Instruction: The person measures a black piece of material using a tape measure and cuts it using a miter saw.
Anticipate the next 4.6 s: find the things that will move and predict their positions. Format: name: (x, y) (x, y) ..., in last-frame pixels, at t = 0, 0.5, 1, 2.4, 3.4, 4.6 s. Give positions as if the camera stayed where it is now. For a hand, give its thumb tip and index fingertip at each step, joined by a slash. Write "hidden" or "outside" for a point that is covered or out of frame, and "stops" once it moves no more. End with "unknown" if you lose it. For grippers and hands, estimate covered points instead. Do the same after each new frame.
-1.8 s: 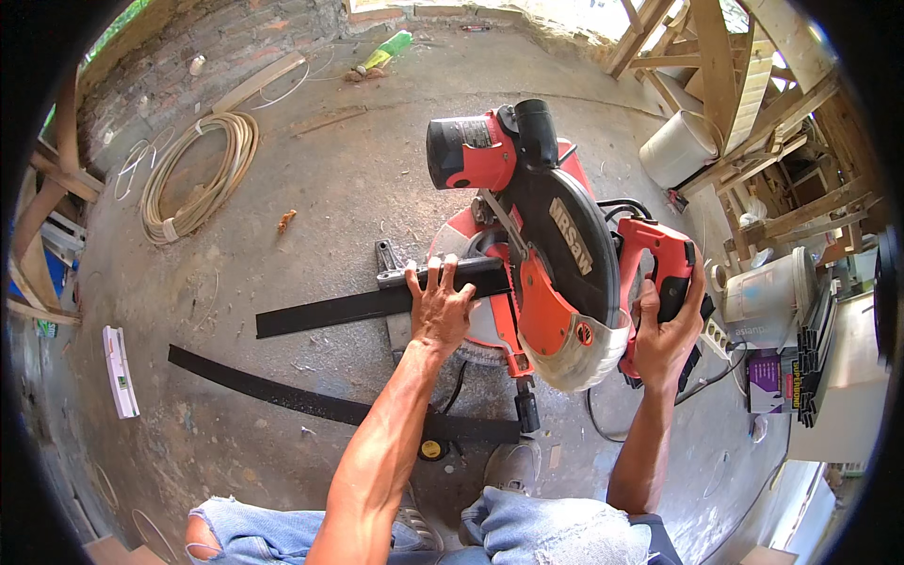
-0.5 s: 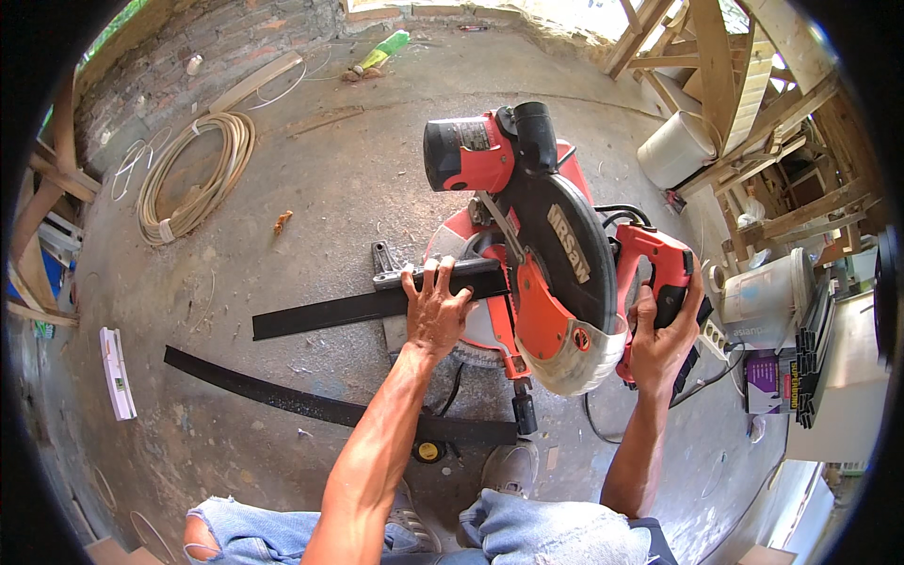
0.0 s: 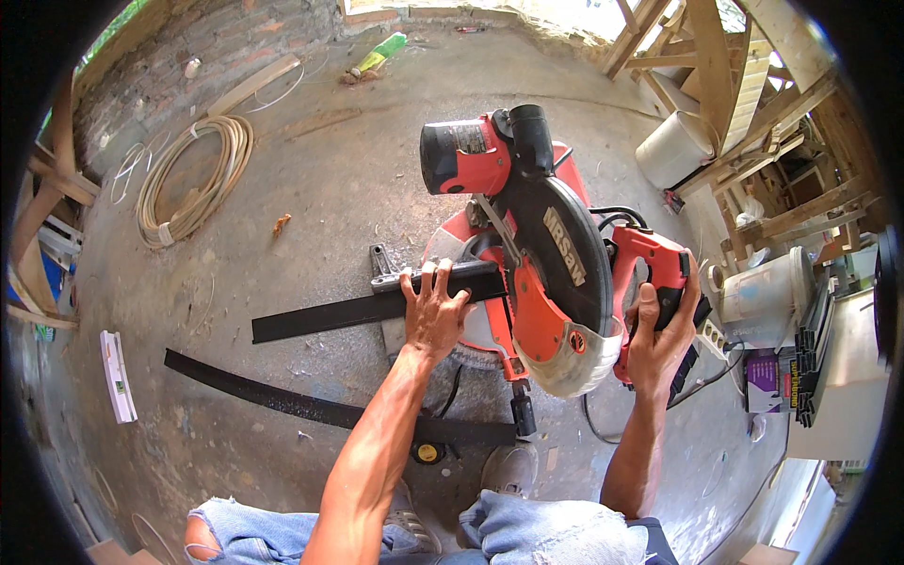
red and black miter saw: (545, 260) (547, 259) (545, 234) (541, 238) stops
left hand: (473, 309)/(465, 295) (453, 311)/(465, 293) (458, 310)/(462, 291) stops
right hand: (653, 287)/(691, 253) (647, 275)/(659, 256) (697, 206)/(647, 243) (693, 219)/(643, 247) (698, 223)/(644, 247) (696, 236)/(641, 261)

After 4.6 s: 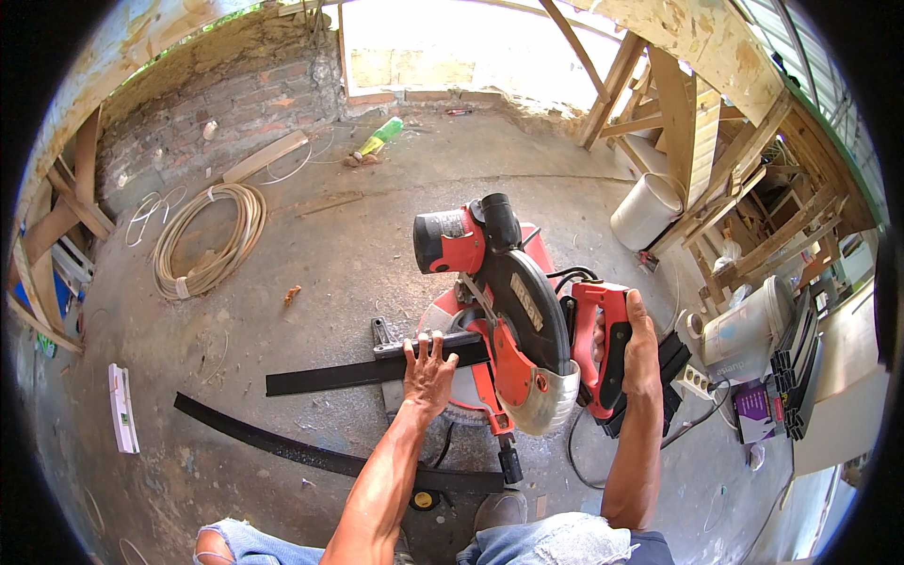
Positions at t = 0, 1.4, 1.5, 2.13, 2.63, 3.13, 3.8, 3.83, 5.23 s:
right hand: (643, 290)/(600, 319) (645, 299)/(598, 322) (644, 300)/(599, 323) (644, 305)/(599, 330) (643, 312)/(597, 336) (640, 321)/(598, 340) (641, 334)/(596, 349) (641, 335)/(596, 349) (641, 317)/(602, 333)

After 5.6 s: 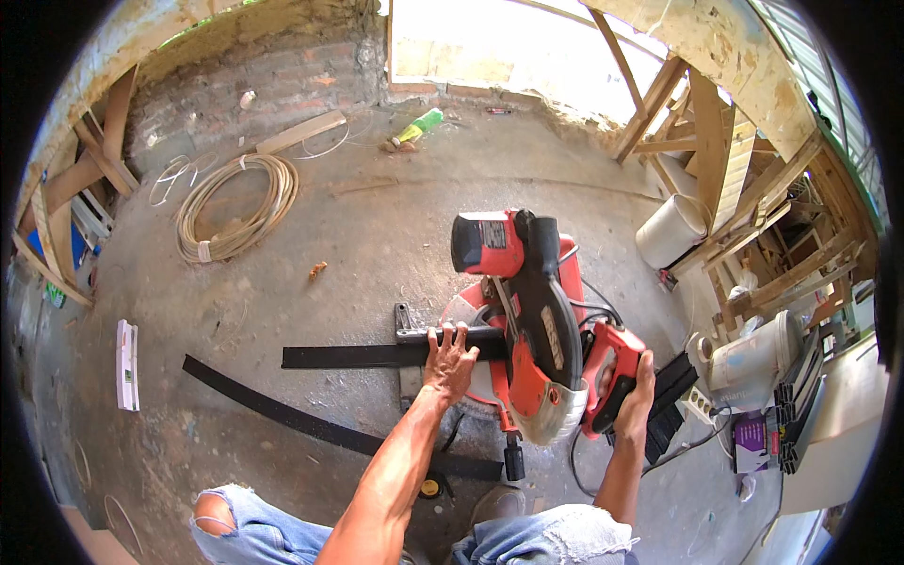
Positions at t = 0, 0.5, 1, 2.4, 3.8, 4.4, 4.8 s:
short black metal profile: (394, 356) (394, 355) (392, 354) (387, 367) (378, 275) (206, 293) (228, 227)
red and black miter saw: (538, 331) (536, 335) (547, 300) (540, 284) stops
black and yellow tape measure: (429, 487) (429, 487) (429, 487) (429, 487) (429, 487) (423, 483) (425, 449)
left hand: (463, 364)/(470, 353) (461, 369)/(469, 354) (459, 365)/(462, 356) (383, 372)/(373, 308) (220, 282)/(229, 289) (192, 252)/(217, 248) (264, 254)/(285, 260)
right hand: (654, 352)/(615, 352) (649, 368)/(609, 366) (650, 250)/(616, 280) (497, 322)/(509, 278) (411, 287)/(450, 281) (430, 495)/(413, 463) (419, 477)/(406, 438)

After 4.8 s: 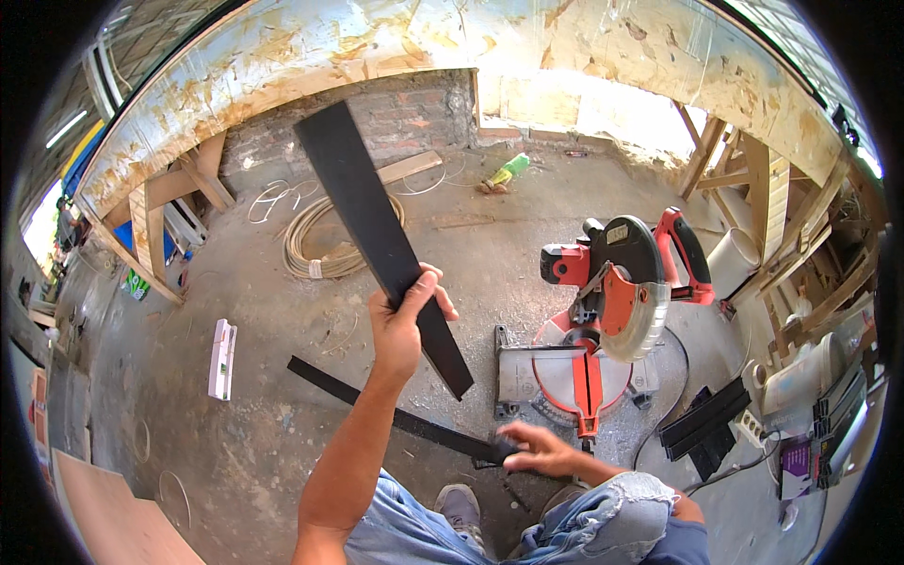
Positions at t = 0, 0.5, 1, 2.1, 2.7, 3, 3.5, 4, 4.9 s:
short black metal profile: (387, 254) (421, 248) (368, 250) (386, 285) (339, 305) stops
black and yellow tape measure: (507, 444) (494, 294) (568, 402) (550, 383) (563, 363) stops
left hand: (419, 276)/(431, 282) (468, 279)/(469, 283) (422, 263)/(419, 273) (345, 261)/(407, 268) (245, 266)/(285, 265) stops
right hand: (501, 466)/(490, 436) (474, 321)/(485, 262) (556, 416)/(558, 387) (536, 393)/(534, 360) (542, 379)/(547, 341) stops

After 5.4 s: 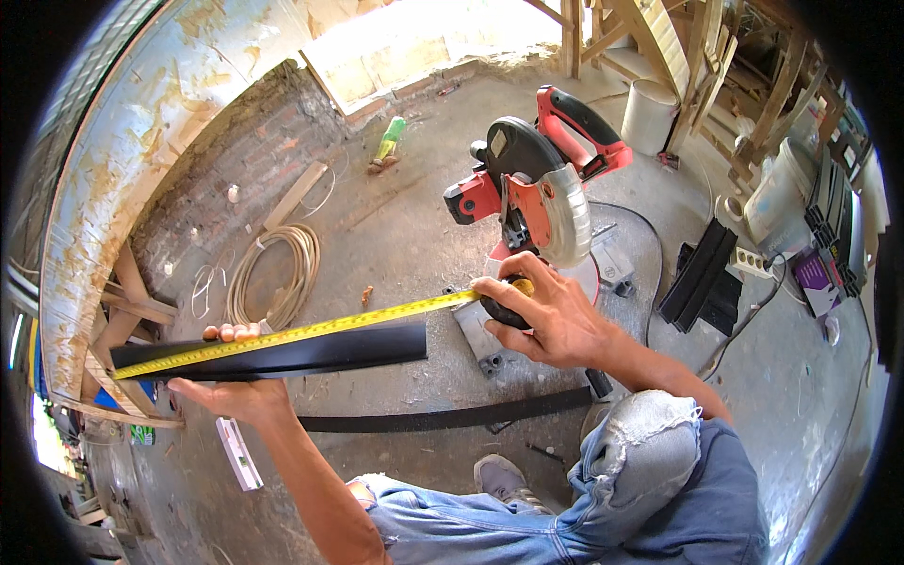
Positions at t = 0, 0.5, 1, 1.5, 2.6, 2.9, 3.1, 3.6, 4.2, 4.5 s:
short black metal profile: (271, 355) (328, 323) (430, 338) (459, 331) (469, 321) (459, 328) (463, 326) (457, 332) stops
red and black miter saw: (535, 216) (535, 216) (535, 216) (535, 216) (535, 216) (535, 216) (547, 224) (559, 251) (569, 267) (576, 266)
black and yellow tape measure: (508, 301) (539, 431) (510, 445) (528, 455) stops
left hand: (173, 371)/(210, 334) (331, 318)/(335, 325) (438, 336)/(423, 345) (476, 346)/(458, 326) (475, 336)/(477, 313) (496, 327)/(485, 311) (504, 325)/(509, 299) (526, 312)/(518, 301) (526, 312)/(523, 298) (528, 313)/(527, 298)
right hand: (497, 326)/(480, 286) (534, 447)/(528, 418) (513, 465)/(506, 443) (506, 340)/(498, 314) (516, 329)/(513, 309) (601, 133)/(605, 118) (537, 80)/(552, 77) (619, 208)/(628, 165) (638, 273)/(660, 239) (645, 268)/(655, 248)

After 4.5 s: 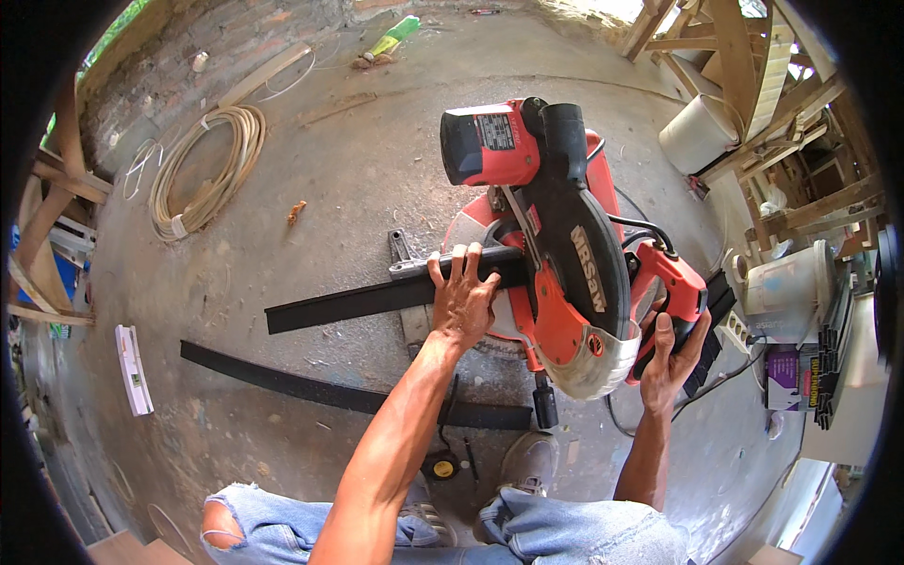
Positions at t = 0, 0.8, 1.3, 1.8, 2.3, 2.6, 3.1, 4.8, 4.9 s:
right hand: (666, 315)/(685, 295) (682, 292)/(687, 279) (680, 288)/(687, 281) unknown

